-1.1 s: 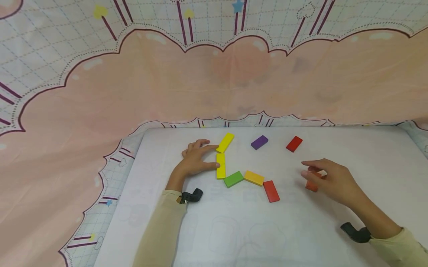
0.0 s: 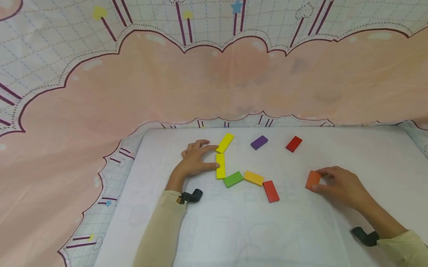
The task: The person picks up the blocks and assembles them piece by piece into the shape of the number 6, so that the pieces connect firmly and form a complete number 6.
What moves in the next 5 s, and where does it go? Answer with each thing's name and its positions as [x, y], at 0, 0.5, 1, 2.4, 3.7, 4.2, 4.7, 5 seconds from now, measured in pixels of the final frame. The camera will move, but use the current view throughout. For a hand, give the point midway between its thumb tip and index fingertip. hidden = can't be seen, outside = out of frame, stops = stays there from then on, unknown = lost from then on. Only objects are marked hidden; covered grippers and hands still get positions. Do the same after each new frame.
orange block: [313, 181] [316, 181] [315, 183] [289, 203] [273, 213] [270, 215] [268, 214] [267, 213]
right hand: [309, 181] [312, 184] [305, 178] [284, 202] [272, 213] [269, 215] [265, 214] [263, 212]

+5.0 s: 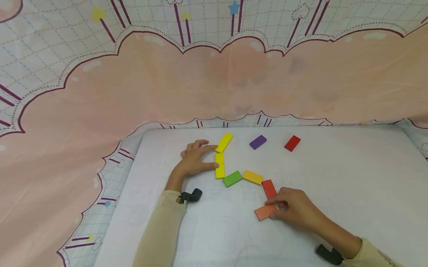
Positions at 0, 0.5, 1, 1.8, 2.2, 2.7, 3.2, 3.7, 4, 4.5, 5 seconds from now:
red block: [292, 143] [292, 143] [292, 143] [292, 143] [292, 143] [292, 143] [292, 143] [292, 143] [292, 143] [291, 148] [278, 157]
right hand: [263, 211] [263, 211] [262, 210] [262, 209] [270, 192] [284, 159] [293, 140] [292, 143] [291, 142] [288, 144] [275, 153]

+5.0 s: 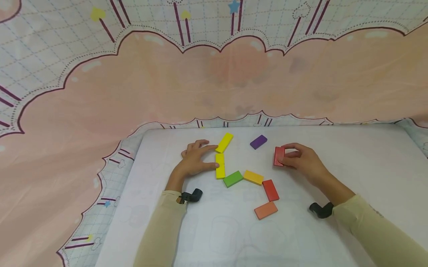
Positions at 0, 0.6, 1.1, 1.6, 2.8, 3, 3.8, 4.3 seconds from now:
red block: [279, 156] [262, 170] [251, 185] [241, 201] [241, 210] stops
right hand: [276, 153] [257, 165] [244, 179] [235, 195] [232, 205] stops

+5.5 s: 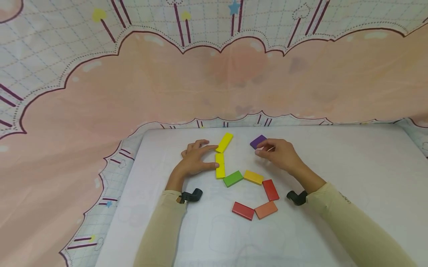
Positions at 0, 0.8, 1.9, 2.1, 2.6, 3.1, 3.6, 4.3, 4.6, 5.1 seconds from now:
purple block: [258, 142] [258, 142] [262, 143] [262, 143] [251, 155] [241, 171] [238, 180] [228, 192] [225, 196] [224, 197]
right hand: [252, 152] [258, 141] [258, 140] [258, 140] [247, 152] [237, 168] [231, 179] [222, 192] [220, 195] [218, 197]

